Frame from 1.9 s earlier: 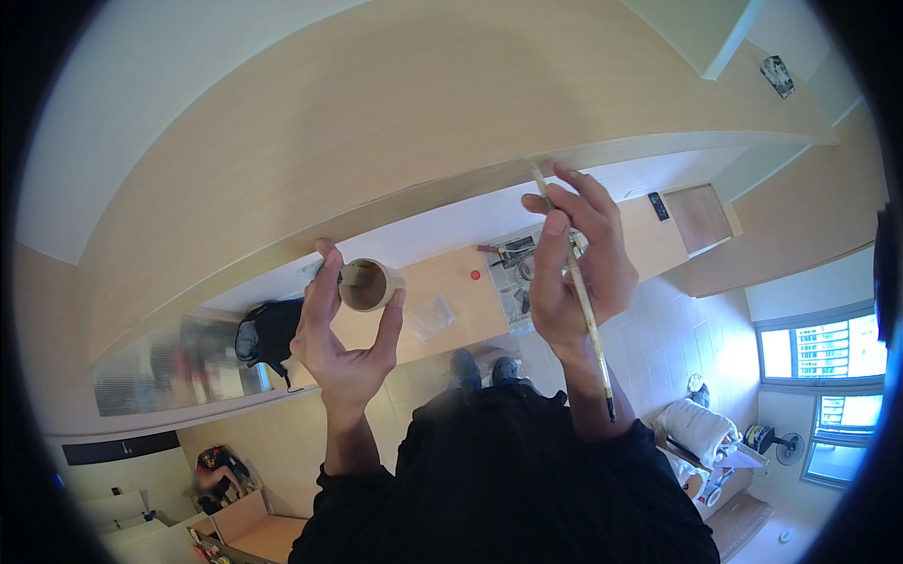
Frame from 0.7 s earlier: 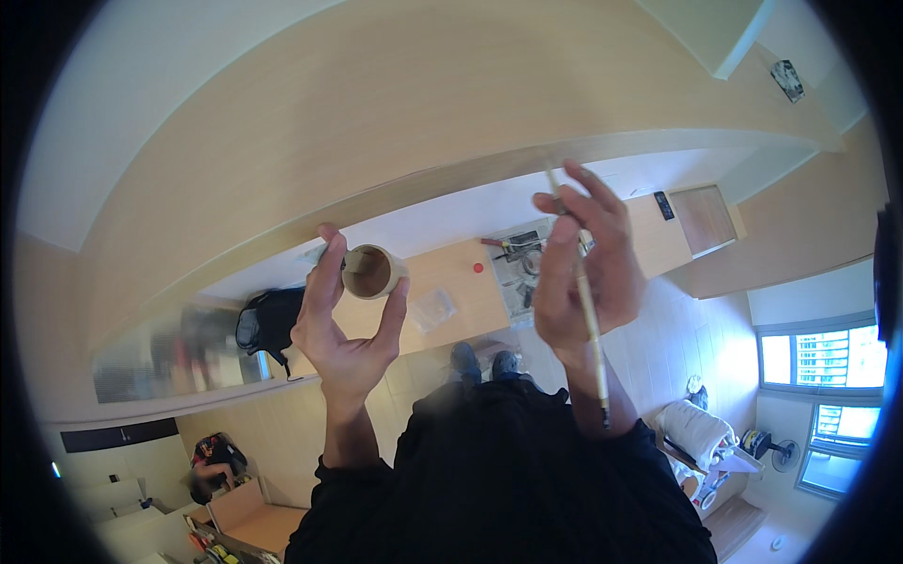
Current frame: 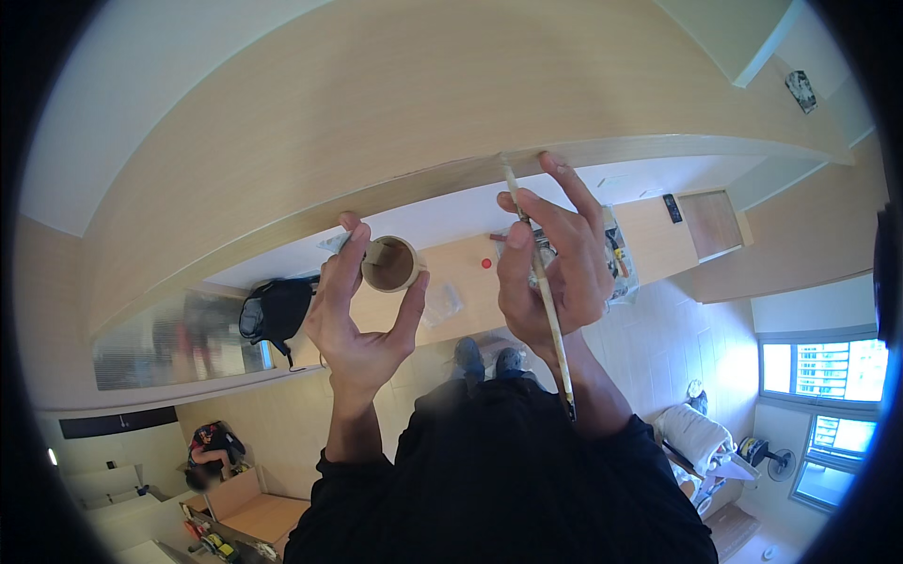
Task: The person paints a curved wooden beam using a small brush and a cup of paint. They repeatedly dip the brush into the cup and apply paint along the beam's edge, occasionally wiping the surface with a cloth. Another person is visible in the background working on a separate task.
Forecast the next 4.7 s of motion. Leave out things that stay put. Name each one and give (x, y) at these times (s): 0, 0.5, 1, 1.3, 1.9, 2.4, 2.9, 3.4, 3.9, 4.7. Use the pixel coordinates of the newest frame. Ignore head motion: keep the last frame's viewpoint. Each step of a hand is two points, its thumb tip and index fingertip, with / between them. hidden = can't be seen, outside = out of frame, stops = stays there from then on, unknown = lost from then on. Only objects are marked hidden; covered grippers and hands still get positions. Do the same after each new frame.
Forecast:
thin long-handled paintbrush: (545, 285) (551, 279) (549, 275) (547, 275) (530, 279) (525, 281) (517, 278) (534, 280) (548, 276) (547, 275)
right hand: (518, 219)/(523, 191) (518, 214)/(526, 192) (525, 214)/(533, 186) (519, 214)/(524, 192) (495, 224)/(502, 195) (493, 222)/(496, 196) (492, 220)/(494, 193) (498, 219)/(506, 189) (508, 217)/(519, 187) (525, 250)/(526, 212)

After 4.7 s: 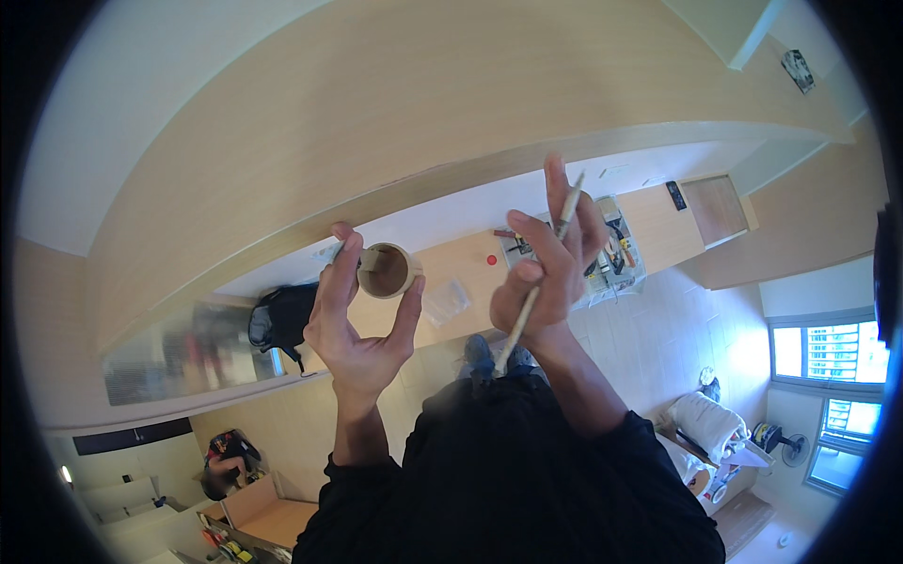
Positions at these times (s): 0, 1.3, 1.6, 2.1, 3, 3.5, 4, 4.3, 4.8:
small paper cup of paint: (387, 271) (305, 338) (305, 339) (372, 338) (441, 355) (351, 364) (348, 353) (342, 355) (324, 367)
thin long-handled paintbrush: (543, 275) (477, 290) (456, 319) (516, 346) (530, 292) (502, 255) (501, 266) (547, 270) (529, 242)
small paint-stained scrap of paper: (333, 252) (255, 331) (249, 335) (318, 330) (399, 343) (300, 357) (298, 342) (290, 344) (273, 358)
left hand: (414, 279)/(350, 229) (332, 340)/(253, 314) (331, 340)/(250, 315) (397, 347)/(352, 319) (464, 361)/(445, 340) (373, 369)/(332, 348) (367, 358)/(329, 333) (360, 359)/(322, 335) (341, 369)/(308, 348)
right hand: (519, 250)/(520, 211) (458, 222)/(470, 242) (418, 267)/(441, 294) (479, 322)/(492, 329) (514, 251)/(562, 173) (501, 203)/(554, 124) (501, 212)/(535, 134) (525, 189)/(555, 163) (530, 156)/(554, 124)

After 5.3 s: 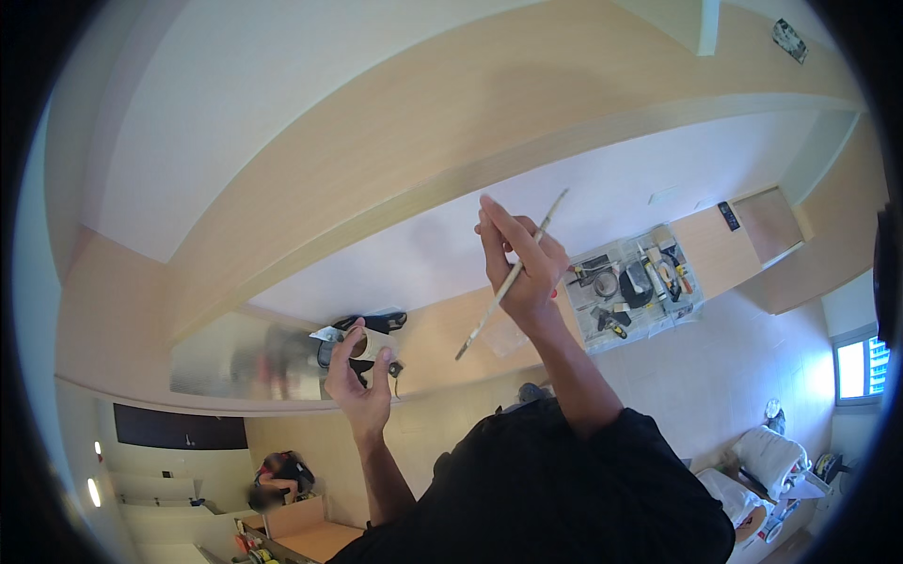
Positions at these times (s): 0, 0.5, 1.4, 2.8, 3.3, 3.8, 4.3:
small paper cup of paint: (370, 345) (387, 346) (366, 353) (386, 370) (439, 362) (483, 373) (477, 347)
thin long-handled paintbrush: (512, 276) (543, 252) (510, 267) (554, 314) (618, 372) (610, 352) (603, 364)
small paint-stained scrap of paper: (329, 334) (345, 335) (323, 345) (349, 363) (409, 359) (458, 363) (463, 336)
left hand: (385, 351)/(361, 328) (403, 352)/(376, 329) (381, 357)/(356, 338) (408, 374)/(371, 365) (465, 372)/(420, 369) (501, 385)/(459, 376) (488, 357)/(456, 349)
right hand: (483, 215)/(492, 195) (530, 184)/(540, 148) (494, 199)/(497, 176) (516, 275)/(522, 278) (570, 329)/(548, 327) (561, 326)/(562, 321) (584, 363)/(575, 349)

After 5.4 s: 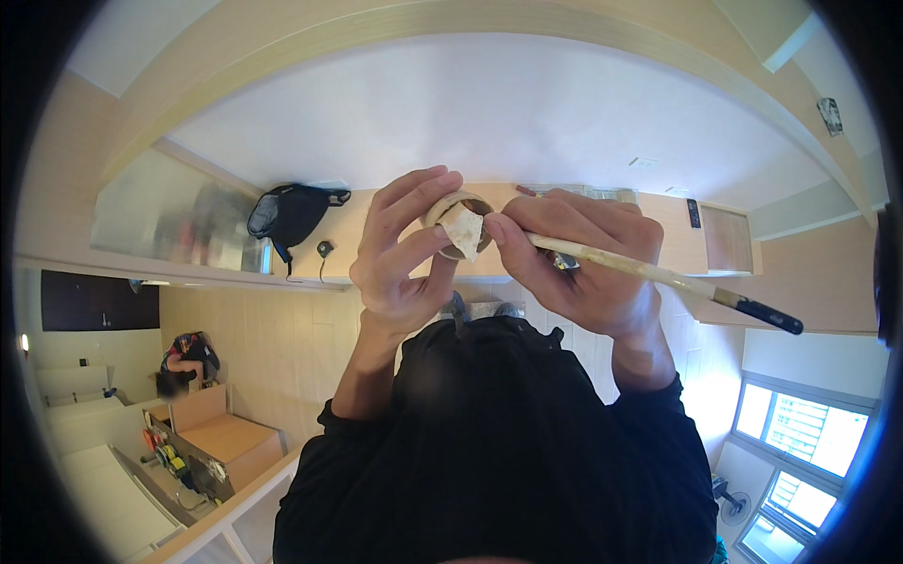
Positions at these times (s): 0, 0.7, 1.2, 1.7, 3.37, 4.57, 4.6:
small paper cup of paint: (460, 226) (461, 222) (458, 201) (411, 149) (358, 124) stops
thin long-handled paintbrush: (621, 264) (622, 248) (632, 180) (620, 122) (580, 113) (588, 110) (588, 110)
small paint-stained scrap of paper: (463, 228) (467, 225) (450, 191) (384, 132) (319, 110) stops
left hand: (462, 228)/(445, 224) (460, 219)/(448, 215) (466, 214)/(443, 186) (431, 169)/(374, 113) (378, 146)/(337, 99) (376, 143)/(335, 97) unknown
right hand: (490, 223)/(503, 216) (484, 217)/(500, 208) (567, 160)/(549, 176) (602, 109)/(601, 93) (561, 72)/(558, 52) (573, 69)/(571, 48) (574, 70)/(573, 49)

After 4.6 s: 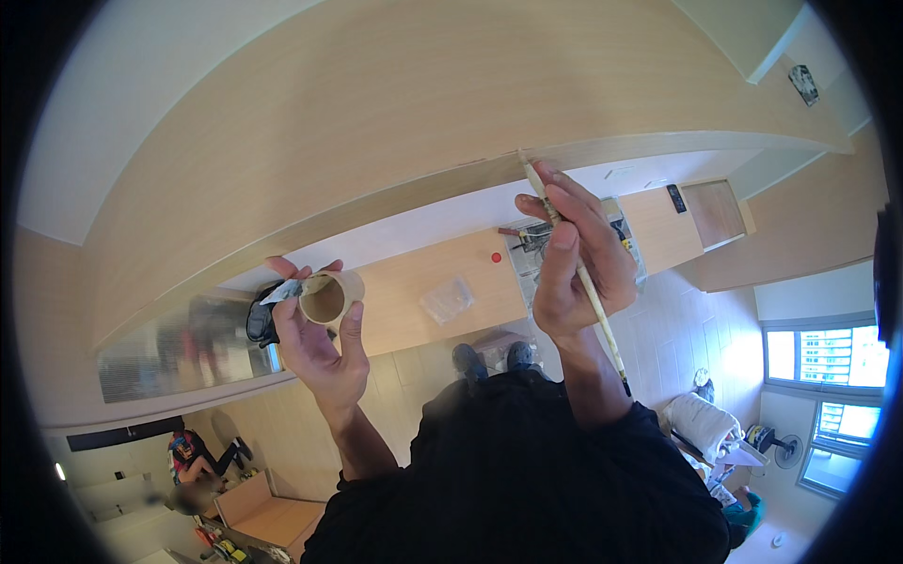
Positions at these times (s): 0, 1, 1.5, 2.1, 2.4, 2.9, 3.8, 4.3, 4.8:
thin long-handled paintbrush: (580, 271) (612, 271) (583, 277) (602, 272) (605, 271) (594, 273) (586, 274) (586, 279) (571, 281)
right hand: (558, 216)/(552, 181) (592, 216)/(586, 176) (573, 221)/(557, 177) (599, 217)/(566, 177) (598, 214)/(570, 175) (587, 219)/(564, 178) (583, 216)/(561, 172) (575, 220)/(553, 175) (548, 212)/(534, 190)

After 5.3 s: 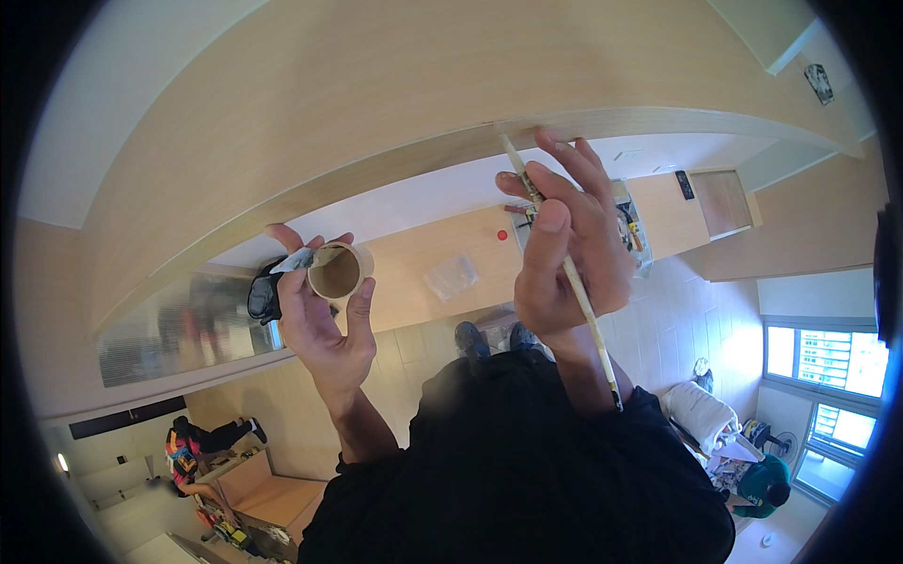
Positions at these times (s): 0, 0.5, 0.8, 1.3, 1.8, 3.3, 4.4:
thin long-handled paintbrush: (569, 264) (568, 264) (582, 259) (596, 256) (588, 254) (527, 270) (534, 274)
right hand: (551, 200)/(536, 165) (555, 205)/(541, 165) (553, 192)/(546, 166) (574, 191)/(568, 157) (570, 191)/(572, 158) (496, 209)/(493, 176) (503, 206)/(502, 173)

